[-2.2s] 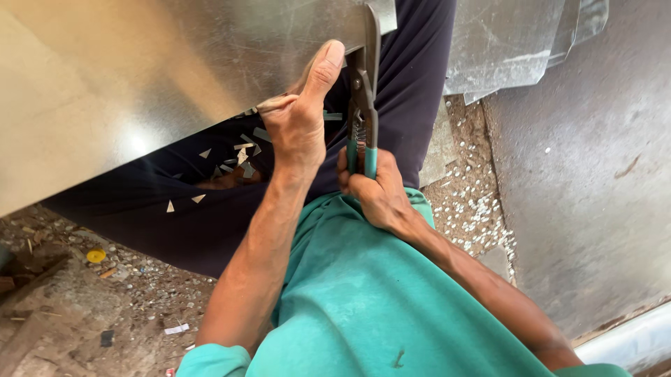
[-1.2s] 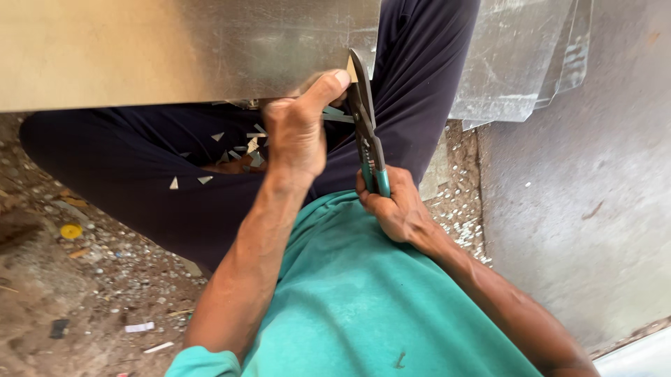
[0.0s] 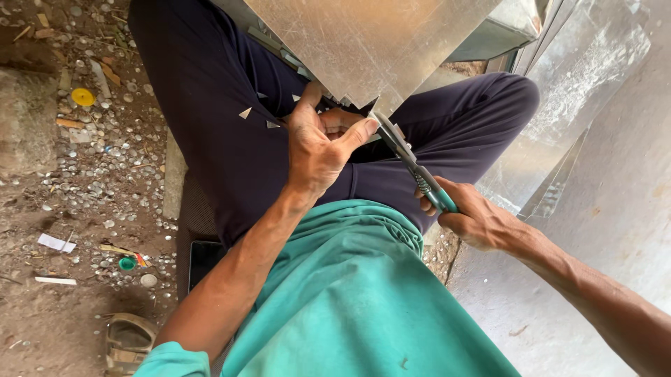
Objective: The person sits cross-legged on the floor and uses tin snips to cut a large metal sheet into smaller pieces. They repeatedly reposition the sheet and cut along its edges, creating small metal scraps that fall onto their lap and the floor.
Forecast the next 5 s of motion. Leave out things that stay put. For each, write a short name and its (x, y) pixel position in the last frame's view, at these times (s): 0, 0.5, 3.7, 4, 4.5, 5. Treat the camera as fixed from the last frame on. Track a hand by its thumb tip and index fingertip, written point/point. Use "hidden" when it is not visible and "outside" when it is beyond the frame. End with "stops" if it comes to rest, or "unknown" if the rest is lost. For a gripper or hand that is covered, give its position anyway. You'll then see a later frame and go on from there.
tin snips with teal handles: (409, 160) (412, 164) (437, 132) (405, 158) (476, 234) (472, 222)
plain metal sheet with notched corners: (372, 42) outside (586, 91) stops
left hand: (373, 121)/(352, 93) (317, 50)/(318, 21) (358, 50)/(354, 84) (373, 129)/(407, 170) (444, 208)/(440, 242) (437, 189)/(462, 190)
right hand: (452, 229)/(424, 204) (440, 220)/(435, 222) (430, 208)/(421, 200) (430, 235)/(433, 248) (500, 238)/(489, 219) (503, 224)/(453, 191)

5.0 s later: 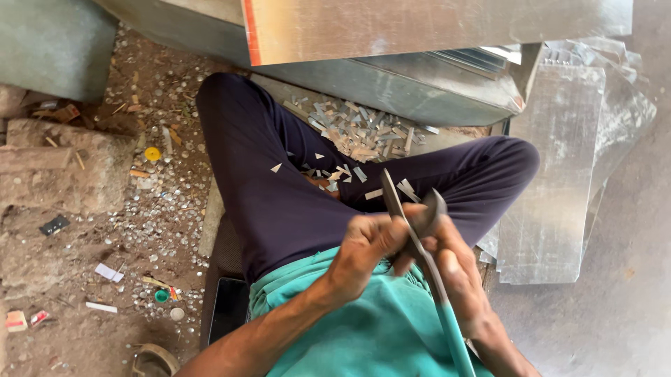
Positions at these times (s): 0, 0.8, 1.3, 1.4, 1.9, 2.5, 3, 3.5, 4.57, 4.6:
tin snips with teal handles: (423, 254) (393, 195) (363, 171) (362, 171) (397, 181) (414, 197) (413, 195) (372, 191) (377, 164) (373, 163)
metal sheet with red edge: (435, 26) (417, 46) (385, 70) (381, 72) (310, 93) (344, 119) (338, 122) (308, 111) (331, 87) (332, 87)
left hand: (393, 222)/(418, 232) (317, 130)/(321, 129) (308, 119)/(312, 112) (306, 115)/(311, 117) (326, 113)/(325, 144) (407, 144)/(409, 139) (402, 150)/(403, 148) (323, 115)/(318, 114) (295, 138)/(275, 111) (293, 137)/(273, 111)
right hand: (442, 255)/(413, 234) (403, 241)/(391, 228) (369, 223)/(361, 209) (370, 219)/(366, 214) (404, 235)/(390, 211) (396, 254)/(392, 212) (391, 238)/(385, 226) (397, 231)/(397, 227) (406, 212)/(379, 192) (403, 209)/(377, 190)

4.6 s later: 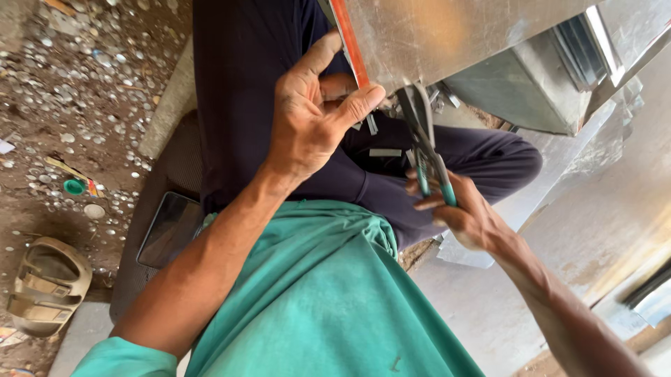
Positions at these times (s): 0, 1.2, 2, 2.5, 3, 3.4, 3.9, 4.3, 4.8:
tin snips with teal handles: (426, 147) (404, 144) (402, 198) (403, 199) (400, 199) (445, 201) (420, 186) (422, 187) (413, 187)
metal sheet with red edge: (446, 31) (438, 64) (453, 59) (446, 30) outside outside (431, 62) (423, 64) (421, 69)
left hand: (384, 99)/(368, 38) (400, 96)/(394, 51) (403, 117)/(422, 86) (404, 105)/(404, 89) (402, 58)/(398, 54) (416, 144)/(427, 132) (455, 146)/(460, 141) (450, 144)/(454, 139) (457, 145)/(455, 135)
right hand: (441, 219)/(411, 174) (395, 214)/(383, 185) (389, 251)/(379, 251) (387, 252)/(375, 245) (381, 244)/(374, 235) (405, 246)/(404, 221) (389, 242)/(387, 209) (392, 242)/(385, 213) (380, 239)/(377, 215)

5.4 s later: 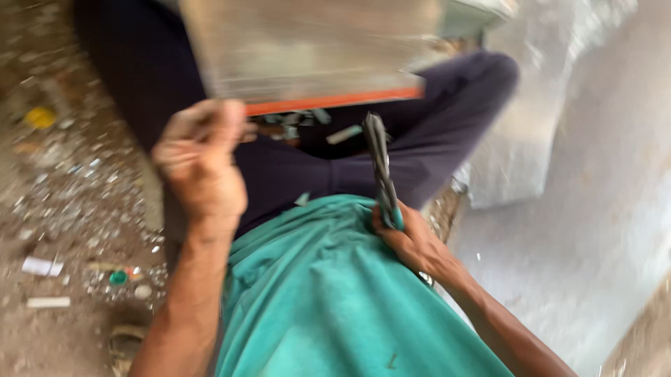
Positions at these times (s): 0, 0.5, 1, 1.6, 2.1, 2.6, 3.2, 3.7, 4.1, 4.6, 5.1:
tin snips with teal handles: (382, 173) (329, 155) (362, 178) (365, 160) (315, 86) (337, 75) (387, 156) (376, 110) (381, 103) (407, 134) (414, 134)
metal sheet with red edge: (309, 47) (358, 41) outside outside outside outside outside (388, 13) (389, 13) (375, 18) (333, 12)
left hand: (247, 109)/(241, 103) (271, 121)/(248, 110) outside/(302, 2) outside (179, 73)/(165, 70) (153, 57)/(146, 59) (333, 37)/(332, 60) (306, 51)/(317, 50) (303, 51)/(312, 52) outside/(329, 41) (434, 62)/(431, 58)
right hand: (391, 237)/(375, 223) (356, 208)/(348, 201) (385, 218)/(384, 218) (402, 204)/(390, 200) (370, 136)/(350, 124) (394, 98)/(396, 102) (403, 204)/(398, 208) (398, 177)/(381, 161) (420, 157)/(402, 149) (437, 181)/(424, 176) (399, 200)/(387, 177)

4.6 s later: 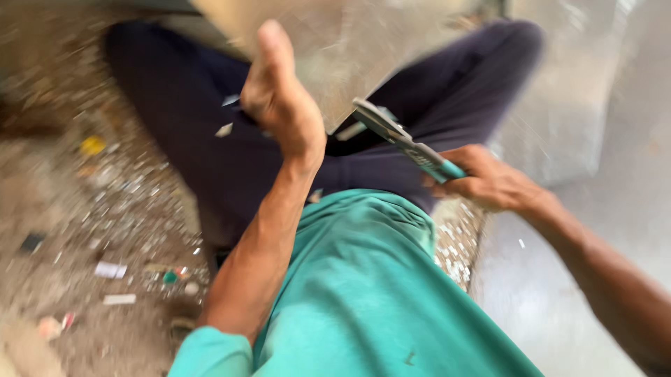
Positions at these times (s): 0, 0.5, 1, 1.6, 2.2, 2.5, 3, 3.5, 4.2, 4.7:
tin snips with teal handles: (405, 141) (412, 141) (407, 153) (309, 146) (314, 136) (349, 163) (382, 163) (430, 155) (439, 162) (425, 164)
metal sheet with red edge: (341, 42) (268, 40) (280, 49) (309, 51) (310, 50) (311, 48) (298, 39) (295, 6) (331, 7) outside
left hand: (275, 29)/(300, 69) (416, 71)/(413, 65) (384, 73)/(379, 83) (252, 133)/(216, 91) (245, 134)/(223, 89) (234, 143)/(222, 113) (278, 126)/(273, 116) (436, 113)/(442, 104) (464, 128)/(467, 125) (441, 105)/(436, 97)
right hand: (440, 188)/(428, 183) (401, 211)/(388, 187) (396, 223)/(387, 216) (353, 212)/(316, 180) (348, 193)/(344, 190) (372, 211)/(372, 213) (393, 219)/(388, 216) (403, 224)/(391, 189) (410, 211)/(405, 208) (414, 214)/(409, 208)

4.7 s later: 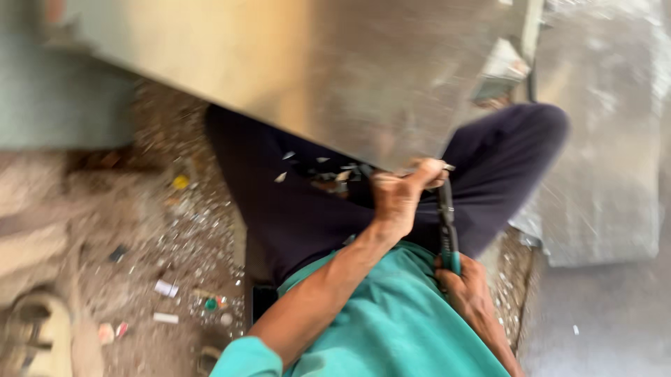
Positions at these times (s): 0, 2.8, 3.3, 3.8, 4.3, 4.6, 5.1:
tin snips with teal handles: (447, 222) (395, 205) (359, 202) (352, 187) (393, 212) (410, 209) (411, 198)
metal sheet with red edge: (315, 68) (532, 141) stops
shiny metal sheet: hidden (319, 1) (349, 82) (338, 93) (296, 133) (316, 143) (317, 141)
left hand: (431, 160)/(429, 155) (177, 44)/(163, 41) (289, 159)/(289, 145) (285, 152)/(286, 144) (294, 148)/(317, 169) (375, 157)/(375, 151) (382, 155)/(383, 148)
right hand: (439, 269)/(435, 265) (418, 251)/(413, 245) (374, 260)/(357, 242) (366, 235)/(357, 227) (409, 257)/(399, 238) (404, 274)/(390, 236) (402, 256)/(394, 236)

